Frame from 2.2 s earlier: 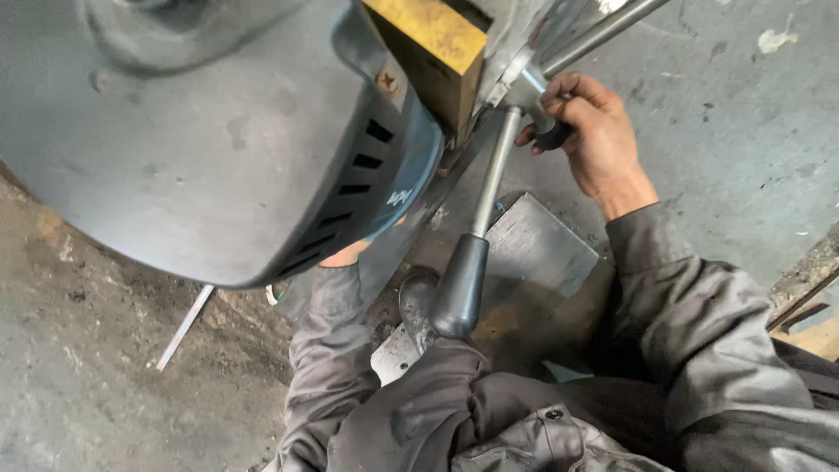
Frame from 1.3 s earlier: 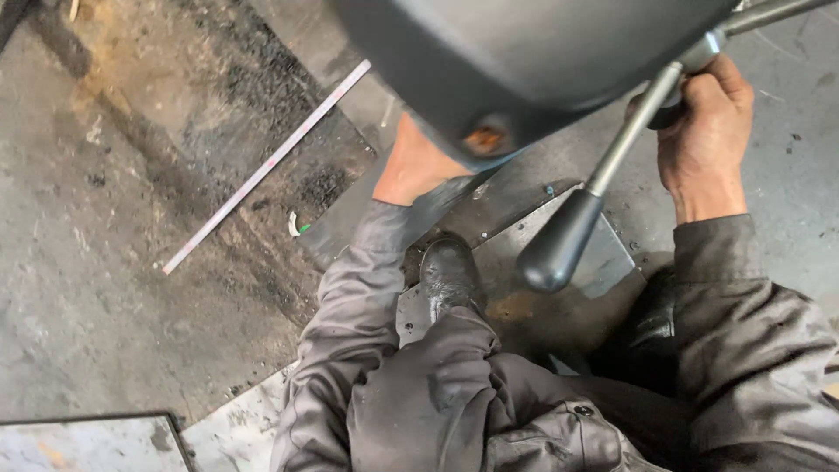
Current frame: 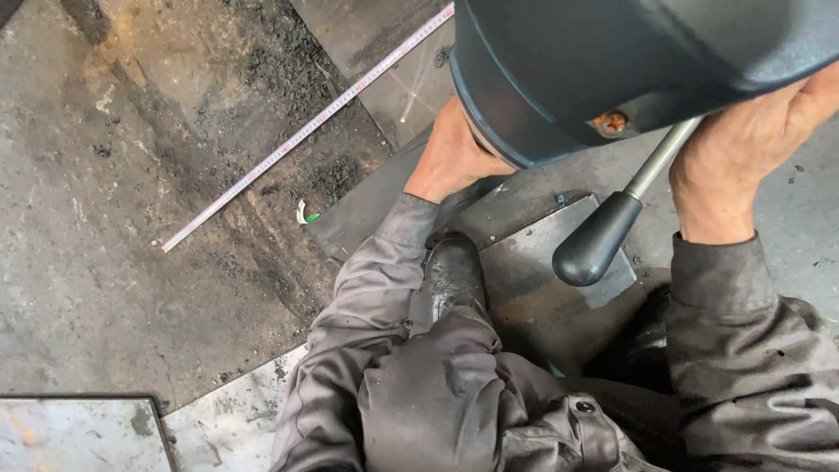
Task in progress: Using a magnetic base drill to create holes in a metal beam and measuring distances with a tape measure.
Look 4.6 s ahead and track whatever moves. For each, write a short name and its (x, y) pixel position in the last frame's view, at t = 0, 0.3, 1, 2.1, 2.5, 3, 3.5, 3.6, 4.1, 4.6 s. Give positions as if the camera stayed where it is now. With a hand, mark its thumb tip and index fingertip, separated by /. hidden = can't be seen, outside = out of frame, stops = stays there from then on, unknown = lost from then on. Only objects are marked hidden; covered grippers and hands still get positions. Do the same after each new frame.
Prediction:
magnetic base drill with three-spoke feed handle: (629, 59) (624, 57) (626, 60) (648, 22) outside outside outside outside outside outside
left hand: (524, 164)/(507, 96) (516, 157)/(503, 98) (523, 160)/(504, 92) (504, 165)/(495, 127) (498, 149)/(504, 107) (510, 144)/(522, 104) (500, 150)/(507, 112) (500, 151)/(507, 111) (499, 156)/(502, 102) (506, 153)/(498, 105)
right hand: (789, 67)/(780, 40) (786, 77)/(787, 32) (770, 50)/(766, 35) (761, 32)/(794, 31) (750, 27)/(785, 6) (746, 52)/(778, 32) (731, 63)/(760, 50) (727, 63)/(759, 51) (710, 60)/(738, 55) (704, 87)/(725, 46)

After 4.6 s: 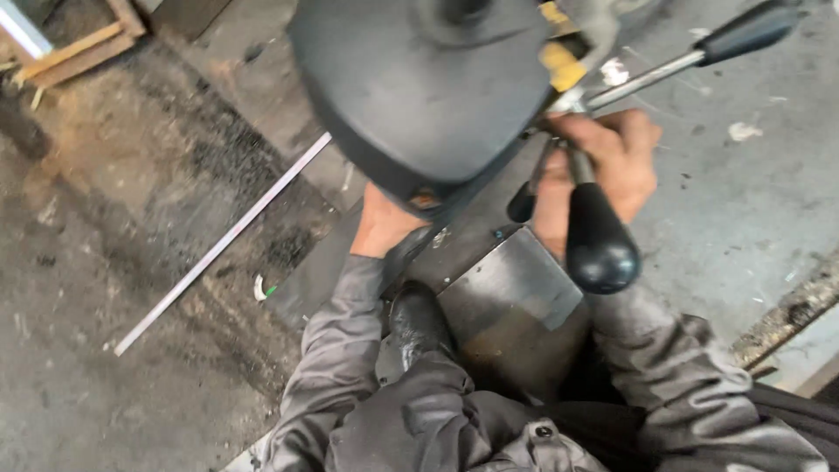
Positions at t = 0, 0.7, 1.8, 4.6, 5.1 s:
magnetic base drill with three-spoke feed handle: (485, 72) (493, 99) (480, 97) hidden hidden
left hand: (439, 212)/(424, 172) (447, 212)/(433, 173) (446, 211)/(435, 173) (284, 325)/(298, 321) (279, 316)/(293, 313)
right hand: (562, 149)/(563, 121) (592, 101)/(573, 89) (553, 136)/(589, 97) unknown

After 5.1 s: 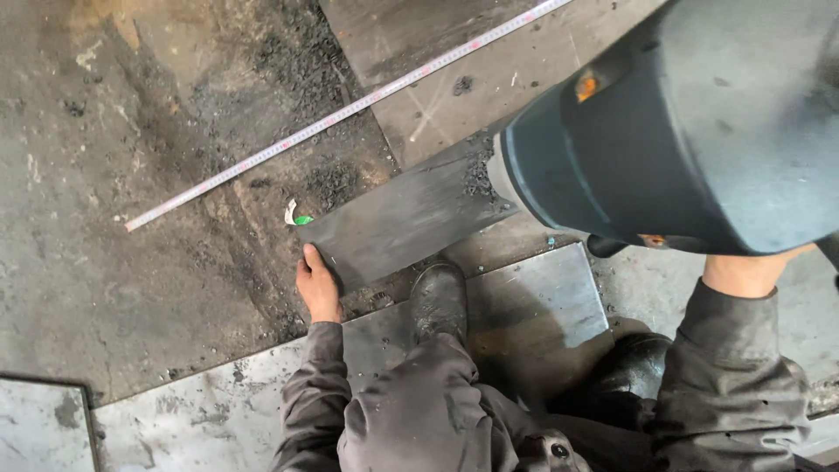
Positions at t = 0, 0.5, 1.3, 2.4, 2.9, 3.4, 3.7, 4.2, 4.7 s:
magnetic base drill with three-spoke feed handle: hidden (702, 127) (638, 82) (707, 99) (700, 99) (597, 101) (612, 113) (651, 110) (667, 121)
left hand: (308, 248)/(319, 248) (333, 242)/(299, 238) (536, 220)/(474, 108) unknown

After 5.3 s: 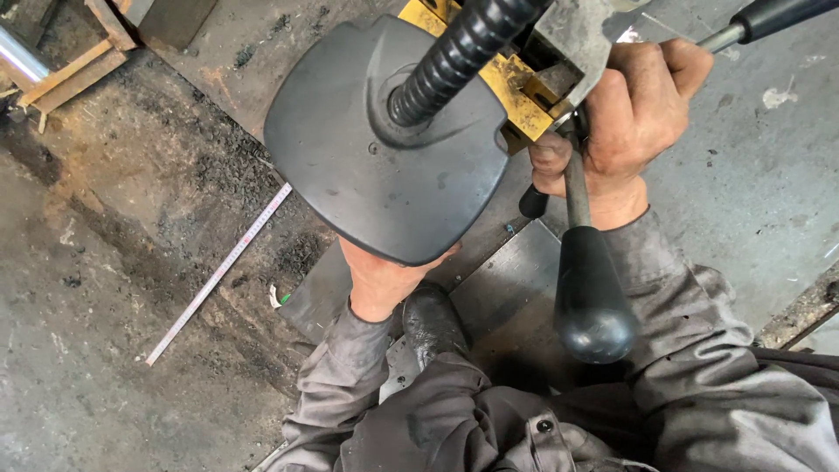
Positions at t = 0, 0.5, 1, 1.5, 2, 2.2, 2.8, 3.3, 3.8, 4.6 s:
magnetic base drill with three-spoke feed handle: (452, 105) (450, 106) (449, 106) (456, 86) (433, 111) (430, 107) (428, 115) (391, 110) (411, 97) (504, 92)
left hand: (457, 247)/(395, 180) (461, 247)/(395, 176) (460, 246)/(397, 173) (466, 243)/(339, 164) (439, 241)/(399, 192) (430, 238)/(396, 202) (433, 242)/(403, 207) (429, 233)/(395, 196) (416, 227)/(342, 179) (678, 272)/(660, 176)
right hand: (527, 141)/(579, 78) (531, 150)/(576, 80) (533, 136)/(577, 71) (658, 58)/(595, 47) (566, 101)/(578, 68) (559, 100)/(574, 61) (561, 101)/(569, 52) (556, 109)/(575, 45) (576, 102)/(591, 47) (655, 78)/(593, 50)

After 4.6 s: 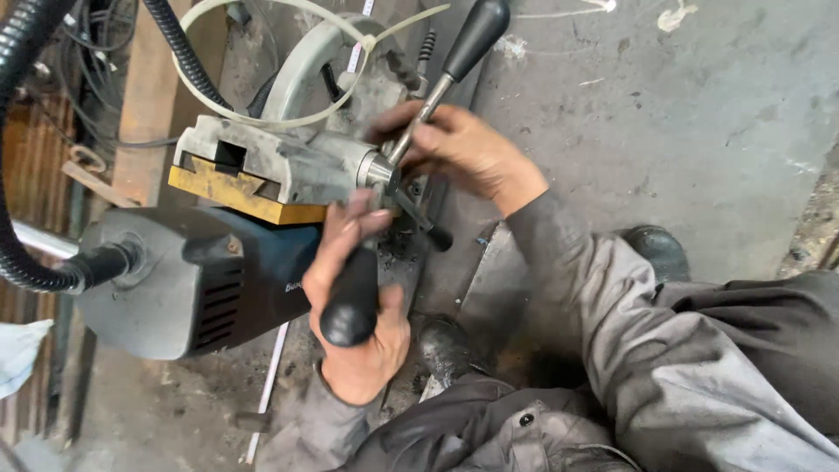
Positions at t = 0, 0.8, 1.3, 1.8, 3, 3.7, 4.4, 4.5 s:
magnetic base drill with three-spoke feed handle: (256, 210) (247, 217) (243, 204) (275, 205) (235, 222) (234, 208) (240, 209) (241, 209)
left hand: (407, 281)/(351, 226) (498, 23)/(441, 7) (482, 48)/(437, 12) (466, 364)/(429, 309) (504, 146)/(452, 161) (515, 94)/(465, 119) (519, 46)/(471, 73) (535, 39)/(488, 65)
right hand: (411, 124)/(384, 114) (439, 155)/(437, 160) outside outside (486, 84)/(476, 96) (483, 92)/(470, 103) (482, 102)/(467, 114) (481, 109)/(467, 123)

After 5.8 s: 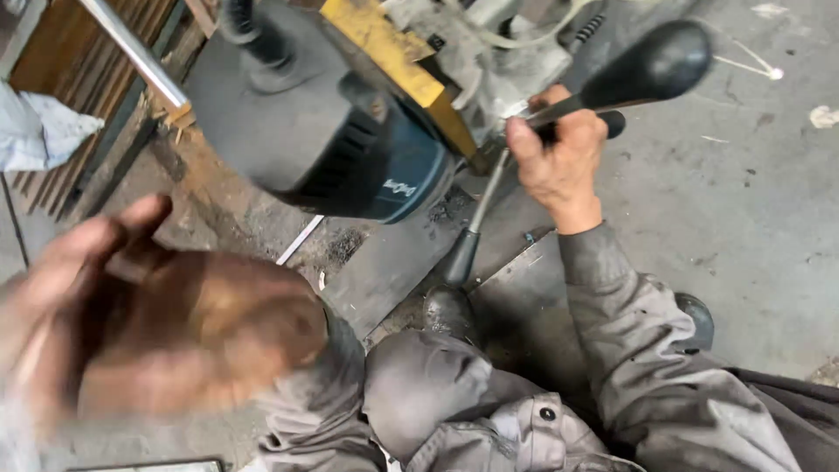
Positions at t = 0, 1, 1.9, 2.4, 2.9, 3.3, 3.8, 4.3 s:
magnetic base drill with three-spoke feed handle: (387, 92) (565, 66) (538, 95) (521, 90) (517, 93) (506, 98) (498, 97) (474, 106)
left hand: (339, 156)/(289, 104) (502, 269)/(487, 217) (448, 215)/(447, 200) (447, 208)/(435, 175) (434, 211)/(429, 206) (439, 225)/(434, 229) (471, 205)/(446, 173) (496, 262)/(483, 230)
right hand: (509, 119)/(530, 111) (610, 130)/(594, 117) (586, 136)/(564, 111) (595, 127)/(542, 101) (601, 128)/(544, 108) (593, 127)/(542, 109) (590, 125)/(534, 113) (588, 112)/(526, 105)

